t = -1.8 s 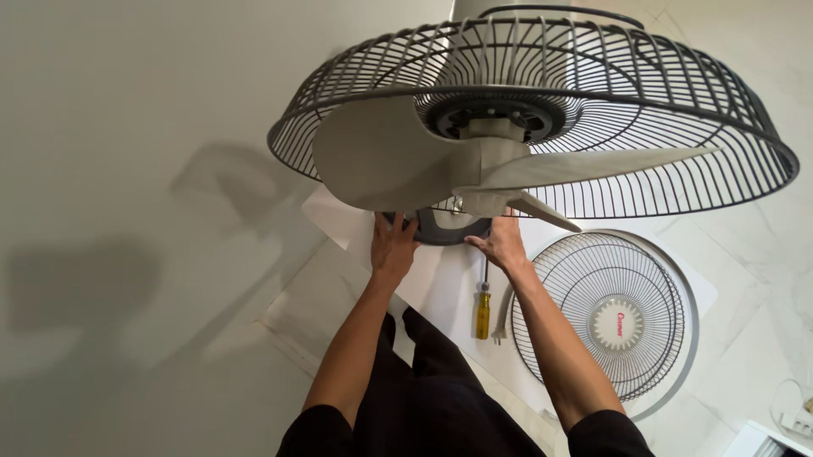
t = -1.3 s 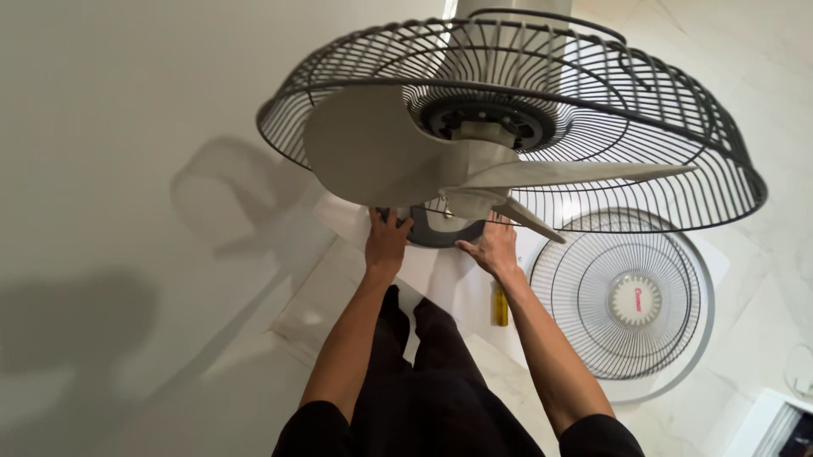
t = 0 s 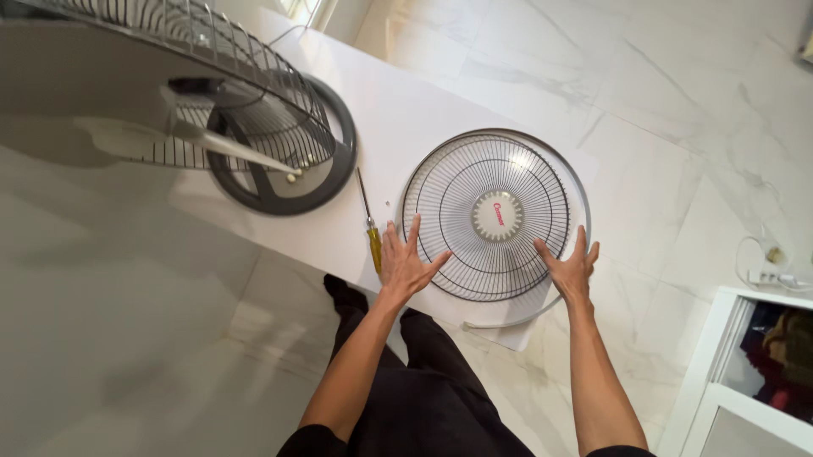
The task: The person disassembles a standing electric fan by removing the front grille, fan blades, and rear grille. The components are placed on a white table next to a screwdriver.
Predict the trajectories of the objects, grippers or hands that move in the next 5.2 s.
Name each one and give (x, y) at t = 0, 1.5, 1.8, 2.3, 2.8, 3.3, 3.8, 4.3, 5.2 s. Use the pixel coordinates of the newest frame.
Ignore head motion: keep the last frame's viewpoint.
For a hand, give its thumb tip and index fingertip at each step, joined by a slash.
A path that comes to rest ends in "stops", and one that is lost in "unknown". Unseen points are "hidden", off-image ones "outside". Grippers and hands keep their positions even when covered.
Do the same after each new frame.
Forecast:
round front grille with red logo: (495, 215) (485, 198) stops
yellow-handled screwdriver: (371, 228) (371, 228) (385, 228) (374, 231) (353, 229) stops
left hand: (450, 255)/(416, 214) (437, 248)/(401, 223) (405, 257)/(397, 234) (387, 258)/(385, 237) (380, 216)/(383, 207) (379, 209)/(381, 209) (399, 251)/(394, 245) (413, 263)/(409, 259) (321, 263)/(308, 250)
right hand: (533, 244)/(583, 228) (526, 221)/(567, 190) (493, 230)/(526, 189) (423, 256)/(427, 220) (404, 241)/(409, 206) (404, 240)/(413, 205) (421, 245)/(423, 214) (433, 253)/(430, 224) (368, 256)/(366, 224)

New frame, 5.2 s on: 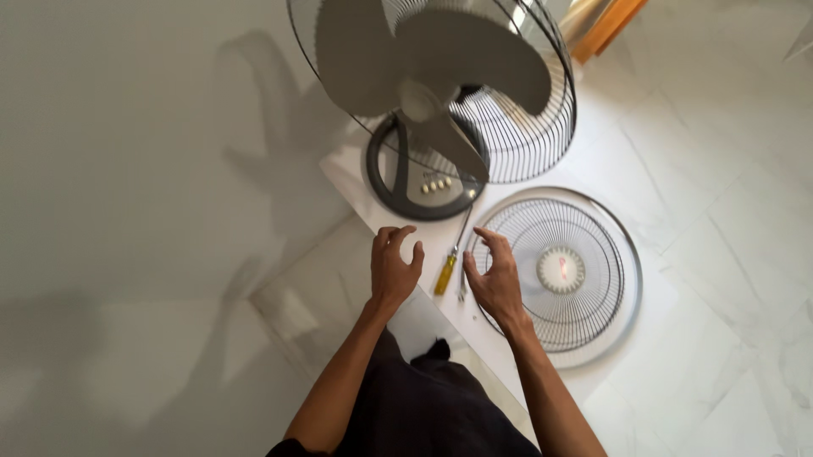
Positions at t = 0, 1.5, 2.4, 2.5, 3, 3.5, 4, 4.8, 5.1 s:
grey electric fan with rear grille: (438, 102) (414, 76) (359, 7) stops
grey three-blade propeller: (423, 86) (412, 114) (413, 104) (417, 105) (428, 107) (409, 90) (423, 107) (401, 90) (397, 92)
ribbed blade locking cap: (418, 102) (404, 137) (412, 134) (413, 133) (414, 127) (417, 138) (416, 137) (412, 131) (409, 134)
left hand: (420, 244)/(415, 229) (293, 104)/(285, 81) (334, 96)/(313, 71) (335, 94)/(322, 80) (341, 112)/(337, 96) (379, 105)/(390, 80) (379, 71)/(383, 65) (372, 70)/(375, 59) (362, 69)/(363, 64)
right hand: (465, 254)/(477, 228) (384, 138)/(411, 130) (395, 147)/(433, 150) (401, 146)/(427, 149) (404, 132)/(431, 138) (411, 143)/(416, 149) (398, 125)/(429, 144) (387, 124)/(418, 137) (386, 130)/(412, 139)

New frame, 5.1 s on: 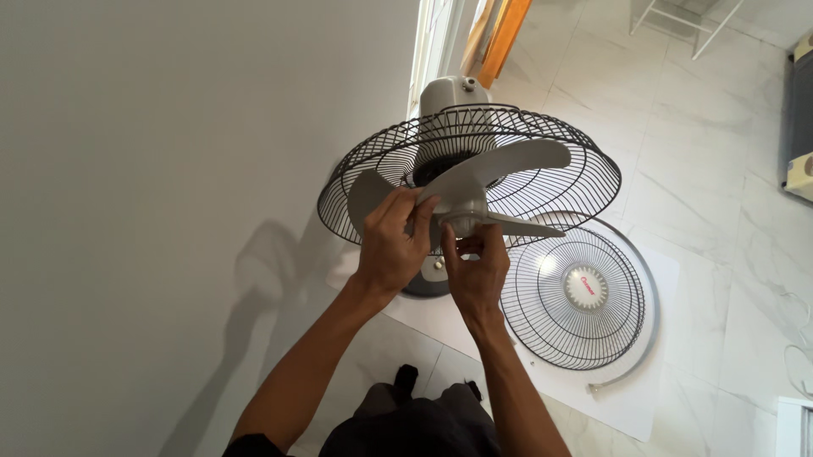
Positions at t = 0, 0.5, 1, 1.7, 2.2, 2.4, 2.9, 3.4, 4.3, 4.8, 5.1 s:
left hand: (435, 198)/(430, 193) (430, 201)/(427, 200) (432, 200)/(425, 203) (444, 205)/(436, 200) (437, 214)/(428, 206) (435, 214)/(425, 210) (436, 214)/(426, 209) (437, 213)/(429, 208) (425, 215)/(415, 207) stops
right hand: (442, 230)/(468, 228) (446, 232)/(470, 232) (457, 235)/(475, 236) (469, 220)/(448, 255) (458, 227)/(453, 242) (458, 228)/(455, 244) (455, 228)/(459, 240) (458, 224)/(451, 247) (446, 226)/(457, 229) (447, 233)/(472, 236) (449, 234)/(468, 237)

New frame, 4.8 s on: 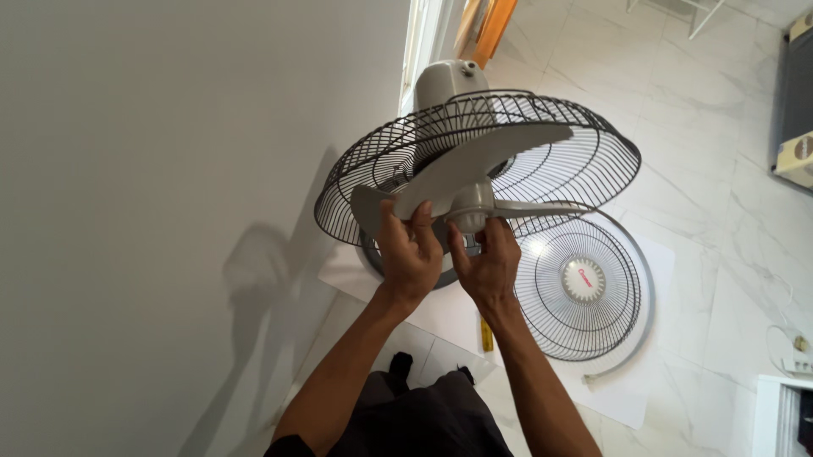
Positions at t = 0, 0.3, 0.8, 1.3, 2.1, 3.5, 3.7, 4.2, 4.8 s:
grey electric fan with rear grille: (462, 157) (462, 157) (462, 157) (462, 157) (462, 157) (437, 169) (444, 163) (454, 162) (451, 155)
grey three-blade propeller: (467, 198) (469, 199) (464, 199) (463, 195) (463, 193) (468, 192) (468, 192) (468, 192) (476, 177)
ribbed blade locking cap: (470, 221) (471, 222) (464, 222) (464, 218) (468, 230) (465, 218) (478, 207) (487, 204) (483, 197)
left hand: (431, 209)/(422, 197) (435, 208)/(424, 198) (409, 207)/(391, 195) (386, 236)/(363, 218) (478, 208)/(470, 199) (343, 243)/(344, 203) (370, 266)/(362, 211) (396, 249)/(370, 220) (476, 209)/(458, 195)
right hand: (450, 226)/(475, 230) (452, 227)/(471, 230) (446, 226)/(461, 227) (463, 219)/(456, 236) (452, 233)/(459, 225) (449, 226)/(480, 199) (464, 215)/(491, 181) (472, 215)/(497, 182) (471, 201)/(477, 203)

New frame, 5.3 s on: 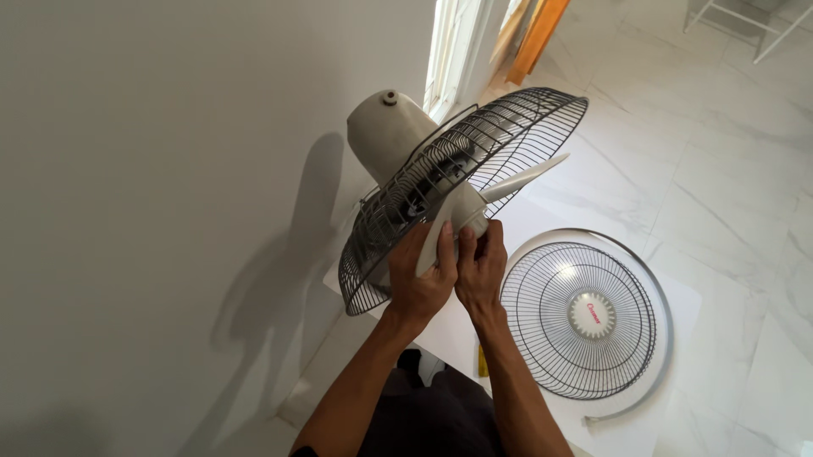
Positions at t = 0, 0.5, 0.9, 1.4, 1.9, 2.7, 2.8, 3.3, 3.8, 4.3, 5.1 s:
grey electric fan with rear grille: (432, 179) (432, 179) (432, 179) (424, 163) (417, 154) stops
grey three-blade propeller: (461, 206) (457, 206) (460, 209) (450, 199) (431, 187) (427, 185) (428, 185) (433, 184) (436, 187) (435, 188) (450, 200)
ribbed blade locking cap: (474, 225) (471, 226) (472, 230) (460, 223) (446, 212) (444, 208) (445, 208) (450, 208) (451, 209) (451, 210) (462, 220)
left hand: (449, 226)/(448, 233) (441, 230)/(444, 237) (443, 231)/(443, 236) (426, 232)/(426, 225) (397, 235)/(395, 217) (395, 233)/(397, 215) (394, 233)/(396, 214) (399, 234)/(399, 218) (406, 233)/(406, 220) (406, 240)/(408, 230) (419, 243)/(419, 227)
right hand: (466, 225)/(469, 236) (459, 231)/(467, 236) (459, 235)/(474, 234) (442, 231)/(470, 224) (427, 224)/(461, 208) (421, 221)/(456, 200) (421, 221)/(457, 201) (427, 218)/(460, 204) (437, 212)/(455, 217) (446, 212)/(447, 231) (447, 229)/(472, 213)

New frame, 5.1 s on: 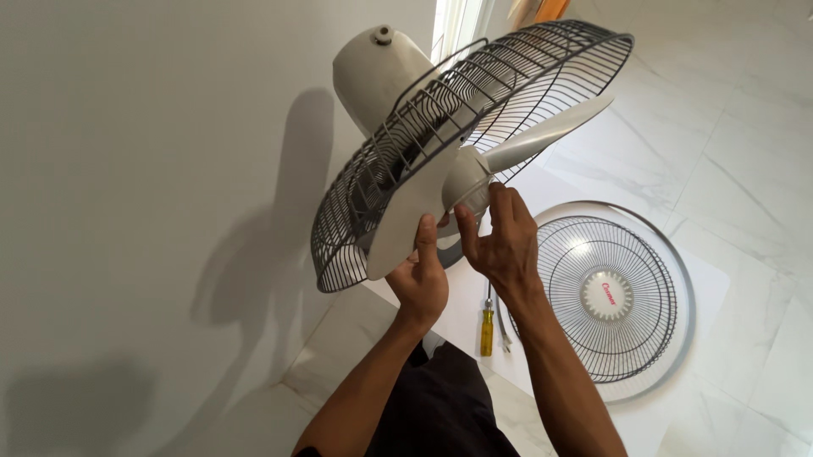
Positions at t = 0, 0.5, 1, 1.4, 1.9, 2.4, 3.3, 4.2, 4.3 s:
grey three-blade propeller: (462, 176) (465, 182) (469, 193) stops
ribbed blade locking cap: (475, 198) (476, 206) (482, 213) stops
left hand: (428, 222)/(429, 206) (432, 231)/(435, 217) (437, 236)/(442, 229) (439, 238)/(445, 233) (440, 237)/(446, 230) (439, 235)/(444, 230) (441, 234)/(442, 222) (442, 236)/(443, 227) (442, 236)/(444, 228)
right hand: (459, 208)/(486, 191) (460, 218)/(496, 205) (463, 224)/(499, 204) (479, 213)/(489, 226) (473, 233)/(503, 197) (469, 223)/(499, 206) (474, 233)/(506, 203) (496, 205)/(482, 223) (499, 204)/(481, 224)

